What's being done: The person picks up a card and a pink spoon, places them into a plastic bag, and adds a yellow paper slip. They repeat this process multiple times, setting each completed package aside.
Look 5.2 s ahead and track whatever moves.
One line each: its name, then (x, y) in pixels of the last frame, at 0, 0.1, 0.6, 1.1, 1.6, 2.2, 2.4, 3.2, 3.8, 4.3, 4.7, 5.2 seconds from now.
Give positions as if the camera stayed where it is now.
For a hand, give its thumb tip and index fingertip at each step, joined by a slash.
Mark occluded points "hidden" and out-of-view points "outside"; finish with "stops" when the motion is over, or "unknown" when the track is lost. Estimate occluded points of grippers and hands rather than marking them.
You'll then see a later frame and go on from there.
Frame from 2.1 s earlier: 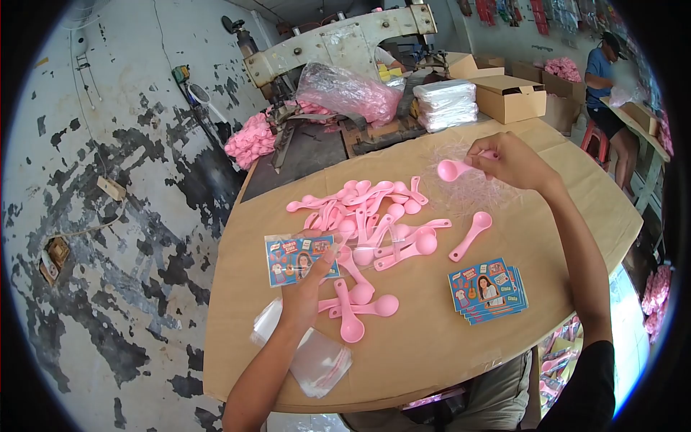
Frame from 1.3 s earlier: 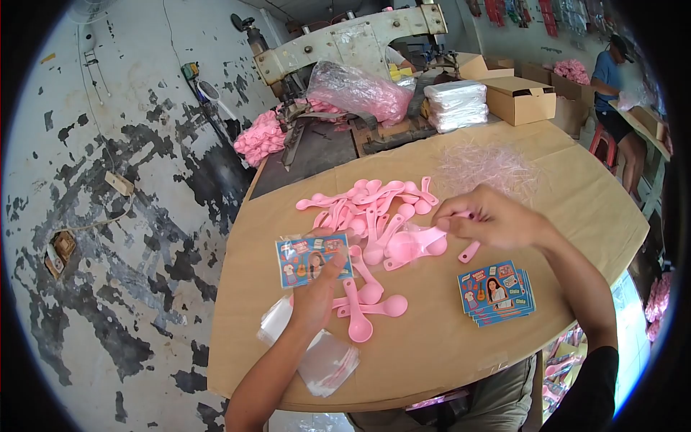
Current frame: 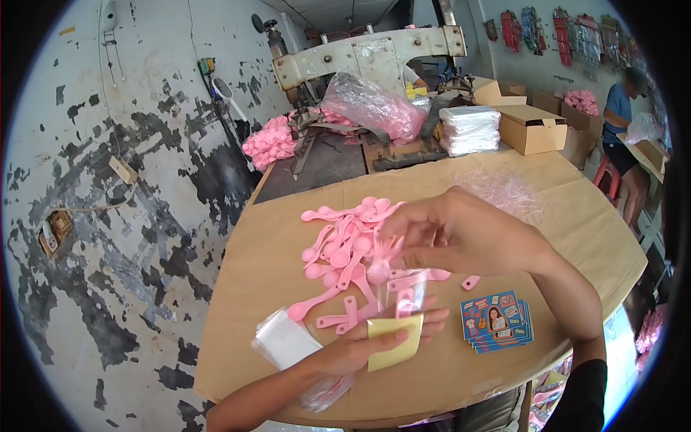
pink plastic spoon: (406, 306) (411, 309) (407, 324) (407, 323) (407, 324) (403, 299) (407, 302) (385, 292) (385, 294) (387, 283) (394, 302) (403, 301)
blue picture card with yellow back: (394, 340) (403, 341) (397, 353) (394, 353) (393, 356) (405, 333) (415, 340) (379, 331) (384, 329) (390, 325) (383, 338) (399, 340)
clear plastic bag: (399, 319) (407, 319) (399, 333) (396, 334) (398, 336) (401, 316) (412, 320) (375, 314) (381, 316) (390, 317) (385, 329) (398, 331)
left hand: (410, 331)/(430, 298) (408, 329)/(422, 296) (376, 293)/(382, 266) (376, 297)/(382, 273) (382, 302)/(386, 275) (364, 281)/(379, 266) (373, 286)/(384, 269) (363, 286)/(378, 273) (361, 288)/(373, 269) (353, 294)/(366, 273) (351, 295)/(376, 293) (351, 310)/(378, 312)
right hand: (400, 259)/(392, 248) (407, 262)/(401, 259) (392, 272)/(386, 262) (386, 283)/(390, 270) (402, 286)/(401, 271) (557, 219)/(561, 210) (504, 176)/(495, 172) (392, 294)/(379, 273) (390, 295)/(376, 283) (411, 279)/(386, 269) (429, 301)/(410, 310) (437, 292)/(422, 302)

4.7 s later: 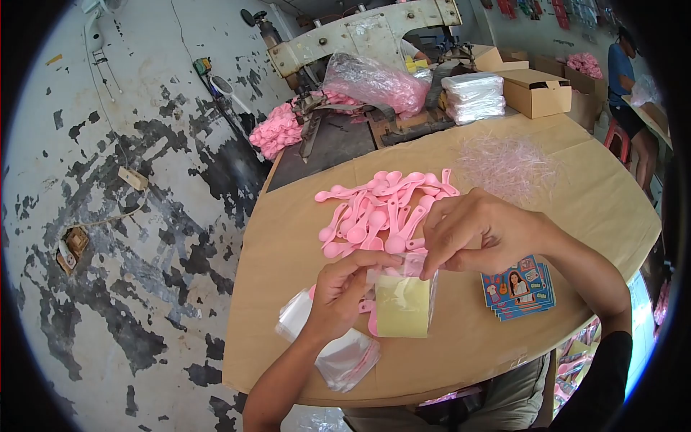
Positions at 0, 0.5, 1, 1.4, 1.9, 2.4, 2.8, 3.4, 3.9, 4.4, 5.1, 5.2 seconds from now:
pink plastic spoon: (411, 270) (421, 269) (412, 254) (475, 199) hidden hidden hidden hidden hidden hidden hidden hidden
blue picture card with yellow back: (403, 307) (419, 308) (419, 299) (479, 253) (534, 413) hidden hidden hidden hidden hidden hidden hidden
clear plastic bag: (404, 297) (418, 299) (417, 288) (476, 239) (533, 410) hidden hidden hidden hidden hidden hidden hidden
clear plastic bag: hidden hidden hidden hidden (318, 355) (325, 343) (350, 267) (393, 262) (373, 259) (347, 253) (351, 256) (351, 257)
blue picture card with yellow back: (513, 284) (513, 284) (513, 284) (513, 284) (513, 284) (513, 284) (513, 284) (516, 281) (467, 235) (431, 242) (424, 256) (424, 264)
left hand: (368, 267)/(393, 262) (370, 283)/(397, 282) (395, 269)/(364, 285) (366, 243)/(349, 256) (340, 243)/(332, 255) (324, 231)/(316, 244) (310, 223)/(319, 234) (388, 248)/(395, 233) (379, 246)/(391, 239) (367, 247)/(371, 235) (375, 250)/(379, 232) (377, 248)/(379, 234)
right hand: (446, 266)/(428, 276) (455, 257)/(440, 267) (451, 200)/(437, 197) (483, 196)/(470, 181) (402, 336)/(404, 316) (353, 321)/(356, 315) (378, 249)/(383, 250) (517, 277)/(514, 248) (481, 237)/(473, 237) (449, 246)/(436, 233) (443, 267)/(435, 256) (443, 271)/(437, 262)

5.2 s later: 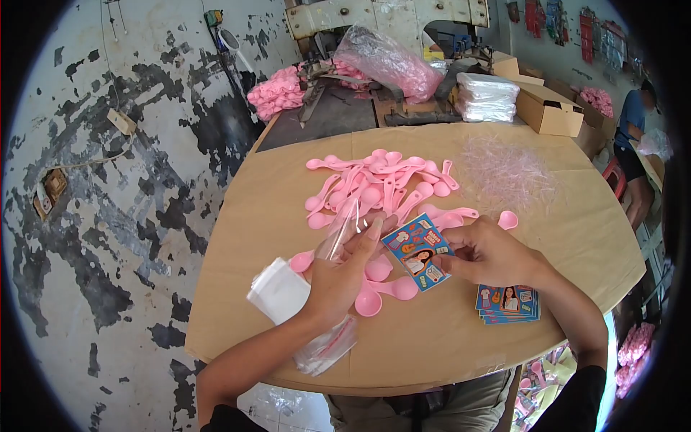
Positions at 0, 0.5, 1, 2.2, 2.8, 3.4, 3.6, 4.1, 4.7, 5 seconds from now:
clear plastic bag: (348, 230) (350, 231) (366, 245) (404, 285) (296, 206) (294, 202) (307, 204) (397, 214) (461, 296) (454, 303)
blue picture card with yellow back: (419, 252) (422, 240) (407, 252) (382, 281) (277, 203) (271, 203) (282, 204) (370, 219) (461, 312) (447, 326)
pink plastic spoon: hidden hidden hidden hidden (341, 283) (417, 211) (422, 200) (453, 216) (473, 292) (467, 295)
left hand: (376, 225)/(378, 212) (369, 221)/(373, 212) (394, 241)/(401, 230) (437, 299)/(437, 270) (316, 194)/(318, 180) (305, 192)/(307, 181) (315, 196)/(314, 181) (352, 244)/(376, 200) (441, 311)/(445, 263) (423, 309)/(437, 291)
right hand: (440, 262)/(433, 252) (442, 253)/(440, 248) (438, 271)/(426, 263) (425, 281)/(420, 271) (367, 276)/(352, 267) (448, 215)/(441, 212) (453, 202)/(437, 196) (457, 210)/(449, 205) (456, 243)/(452, 237) (457, 237)/(435, 203)

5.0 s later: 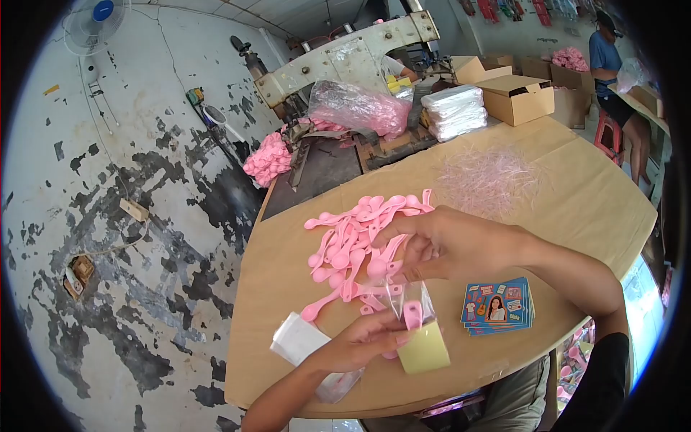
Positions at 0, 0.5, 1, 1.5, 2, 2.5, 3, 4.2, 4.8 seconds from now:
clear plastic bag: (417, 327) (407, 332) (406, 341) (410, 347) (394, 315) (398, 310) (392, 315) (405, 320) (388, 319)
blue picture card with yellow back: (422, 347) (409, 350) (407, 358) (408, 365) (396, 330) (405, 324) (396, 329) (406, 330) (387, 330)
pink plastic spoon: (415, 321) (409, 318) (411, 324) (416, 330) (394, 296) (391, 290) (392, 298) (400, 301) (379, 306)
left hand: (404, 335)/(420, 316) (382, 305)/(392, 283) (388, 310)/(396, 288) (391, 320)/(399, 294) (363, 282)/(372, 261) (363, 281)/(385, 276) (366, 284)/(380, 270) (377, 319)/(374, 315) (359, 312)/(355, 295)
right hand: (402, 275)/(382, 250) (396, 269)/(376, 249) (394, 292)/(391, 277) (402, 287)/(407, 276) (495, 160)/(488, 157) (407, 291)/(388, 274) (401, 296)/(385, 283) (416, 279)/(394, 259) (444, 278)/(422, 243)

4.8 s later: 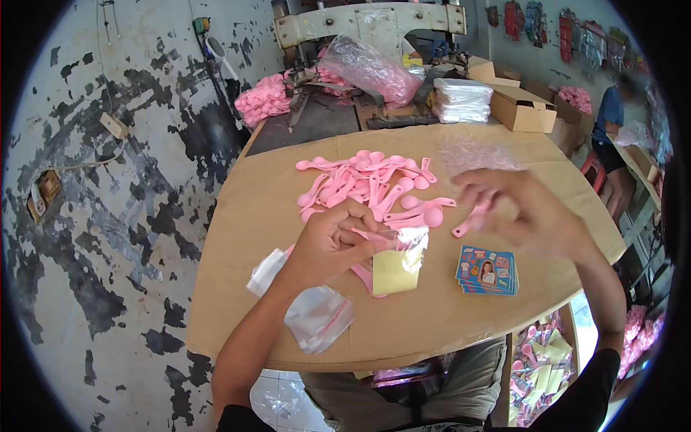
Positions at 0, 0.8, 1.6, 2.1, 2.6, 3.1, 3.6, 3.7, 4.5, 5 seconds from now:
clear plastic bag: (397, 260) (543, 350) hidden hidden hidden hidden hidden hidden hidden hidden
blue picture card with yellow back: (395, 271) (543, 352) hidden hidden hidden hidden hidden hidden hidden hidden
clear plastic bag: (304, 305) (299, 299) (338, 261) (372, 210) (375, 214) (345, 221) (345, 223) (344, 226) (361, 235) (357, 225)
blue picture card with yellow back: (485, 268) (485, 268) (485, 268) (485, 268) (487, 266) (484, 268) (451, 222) (430, 199) (404, 220) (379, 205)
left hand: (376, 245)/(374, 227) (272, 275)/(268, 260) (332, 233)/(335, 232) (358, 225)/(380, 216) (364, 218)/(373, 215) (346, 212)/(361, 208) (357, 219)/(363, 209) (356, 218)/(362, 208) (360, 222)/(366, 215) (356, 212)/(366, 214)
right hand: (475, 217)/(459, 182) (538, 225)/(530, 216) (372, 243)/(368, 216) (397, 215)/(383, 211) (472, 268)/(469, 246) (472, 264)/(469, 248) (445, 203)/(437, 203) (430, 183)/(423, 183) (398, 207)/(390, 206) (398, 218)/(388, 214)

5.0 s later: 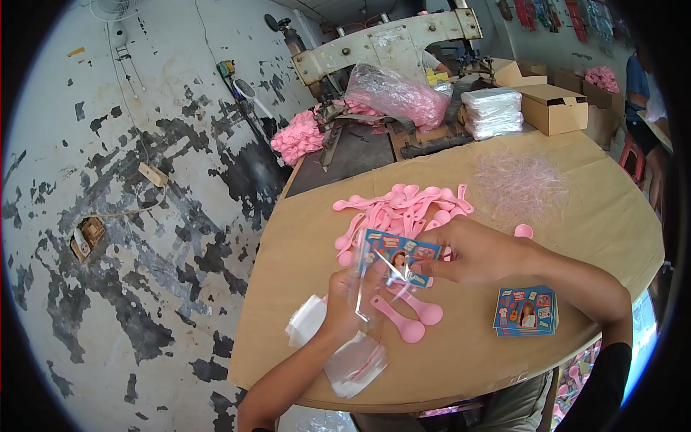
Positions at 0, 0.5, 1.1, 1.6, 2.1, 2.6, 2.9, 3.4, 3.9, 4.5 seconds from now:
clear plastic bag: (378, 281) (364, 274) (382, 274) (383, 282) (357, 277) (363, 269) (374, 273) (371, 267) (353, 254) (363, 258)
blue picture card with yellow back: (399, 259) (397, 263) (389, 272) (372, 283) (336, 282) (335, 272) (345, 274) (341, 271) (325, 260) (337, 263)
pink plastic spoon: (521, 233) (521, 233) (521, 233) (521, 233) (521, 233) (521, 233) (512, 258) (525, 266) (452, 204) (403, 255)
left hand: (380, 265)/(392, 263) (389, 269)/(393, 258) (392, 275)/(396, 268) (376, 277)/(379, 243) (375, 301)/(344, 253) (371, 269)/(349, 248) (382, 277)/(362, 254) (377, 271)/(358, 248) (349, 253)/(334, 232) (375, 259)/(353, 243)
right hand: (421, 270)/(413, 263) (428, 257)/(415, 258) (414, 264)/(405, 266) (405, 283)/(399, 275) (413, 254)/(410, 266) (516, 260)/(504, 248) (502, 275)/(503, 263) (485, 271)/(485, 263) (468, 166)/(468, 171) (437, 222)/(442, 226)

